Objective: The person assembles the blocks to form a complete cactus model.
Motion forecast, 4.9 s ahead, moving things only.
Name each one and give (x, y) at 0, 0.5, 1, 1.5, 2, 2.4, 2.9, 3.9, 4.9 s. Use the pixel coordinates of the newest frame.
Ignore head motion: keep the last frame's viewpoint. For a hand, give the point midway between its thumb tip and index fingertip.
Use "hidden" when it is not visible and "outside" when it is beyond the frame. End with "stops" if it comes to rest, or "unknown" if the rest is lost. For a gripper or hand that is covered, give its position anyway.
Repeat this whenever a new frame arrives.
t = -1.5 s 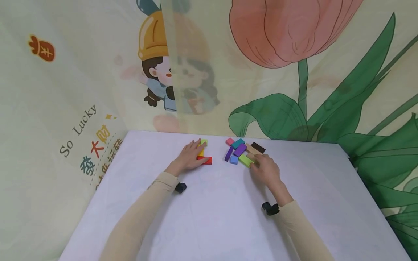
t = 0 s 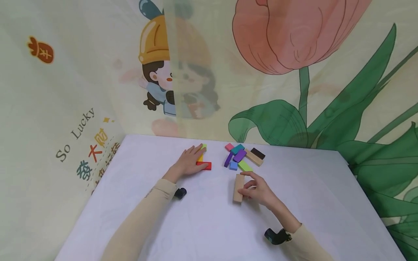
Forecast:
long tan wooden block: (238, 188) (225, 207) (222, 217) stops
long pale wooden block: (253, 157) (253, 157) (253, 157) (253, 157) (253, 157) (254, 157) (253, 158) (247, 166) (223, 186)
right hand: (239, 182) (223, 200) (219, 211) (219, 213) (239, 178) (260, 160) (258, 162) (251, 166) (223, 182)

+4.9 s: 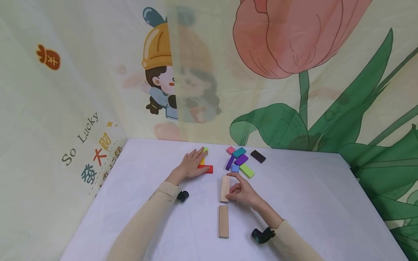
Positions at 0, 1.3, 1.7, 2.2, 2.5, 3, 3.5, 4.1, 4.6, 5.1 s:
small light blue block: (235, 168) (235, 168) (235, 168) (235, 168) (234, 168) (232, 173) (224, 177) stops
right hand: (225, 185) (223, 191) (223, 190) (234, 170) (235, 167) (233, 171) (225, 174) (223, 175) stops

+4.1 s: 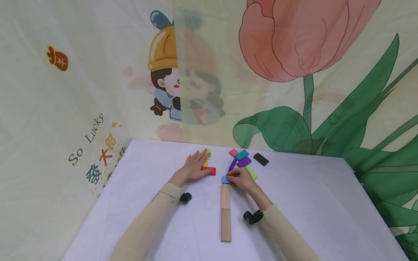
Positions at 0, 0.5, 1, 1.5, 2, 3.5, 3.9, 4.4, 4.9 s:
dark purple block: (233, 165) (233, 165) (233, 165) (233, 165) (233, 165) (227, 167) (225, 170) stops
right hand: (225, 177) (225, 178) (225, 178) (226, 178) (232, 170) (229, 163) (227, 167) (226, 168) (241, 164)

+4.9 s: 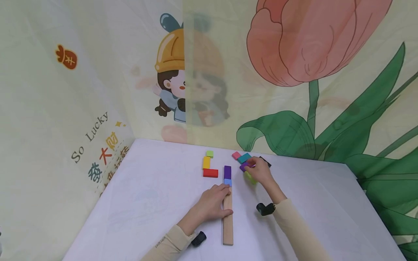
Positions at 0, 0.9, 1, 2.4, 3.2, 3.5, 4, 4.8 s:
long lime green block: (250, 176) (238, 164) (234, 160) (227, 160) stops
small pink block: (236, 155) (236, 155) (236, 155) (236, 155) (236, 155) (235, 155) (231, 150) (227, 151)
right hand: (244, 166) (237, 160) (233, 156) (228, 155) (239, 153) (236, 154) (231, 149) (226, 152)

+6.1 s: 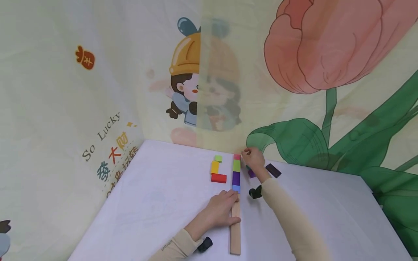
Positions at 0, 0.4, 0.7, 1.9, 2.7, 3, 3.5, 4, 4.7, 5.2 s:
dark brown block: (273, 170) (271, 168) (273, 169) (252, 200) stops
bright violet block: (251, 174) (251, 174) (251, 174) (251, 174) (251, 174) (251, 174) (251, 174) (260, 172) (263, 181) (261, 189)
right hand: (244, 153) (271, 164) (275, 169) (252, 201) (249, 201) (249, 200) (254, 185) (258, 173) (262, 176) (260, 183)

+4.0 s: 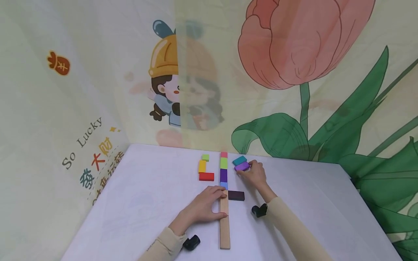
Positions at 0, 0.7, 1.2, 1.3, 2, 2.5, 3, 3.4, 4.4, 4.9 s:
bright violet block: (242, 167) (245, 176) (244, 183) (244, 183) stops
teal block: (239, 160) (239, 160) (239, 160) (239, 160) (239, 160) (239, 160) (239, 160) (239, 160) (237, 159) (241, 169)
right hand: (244, 169) (248, 171) (246, 178) (245, 179) (243, 179) (243, 180) (243, 180) (243, 177) (239, 158) (242, 166)

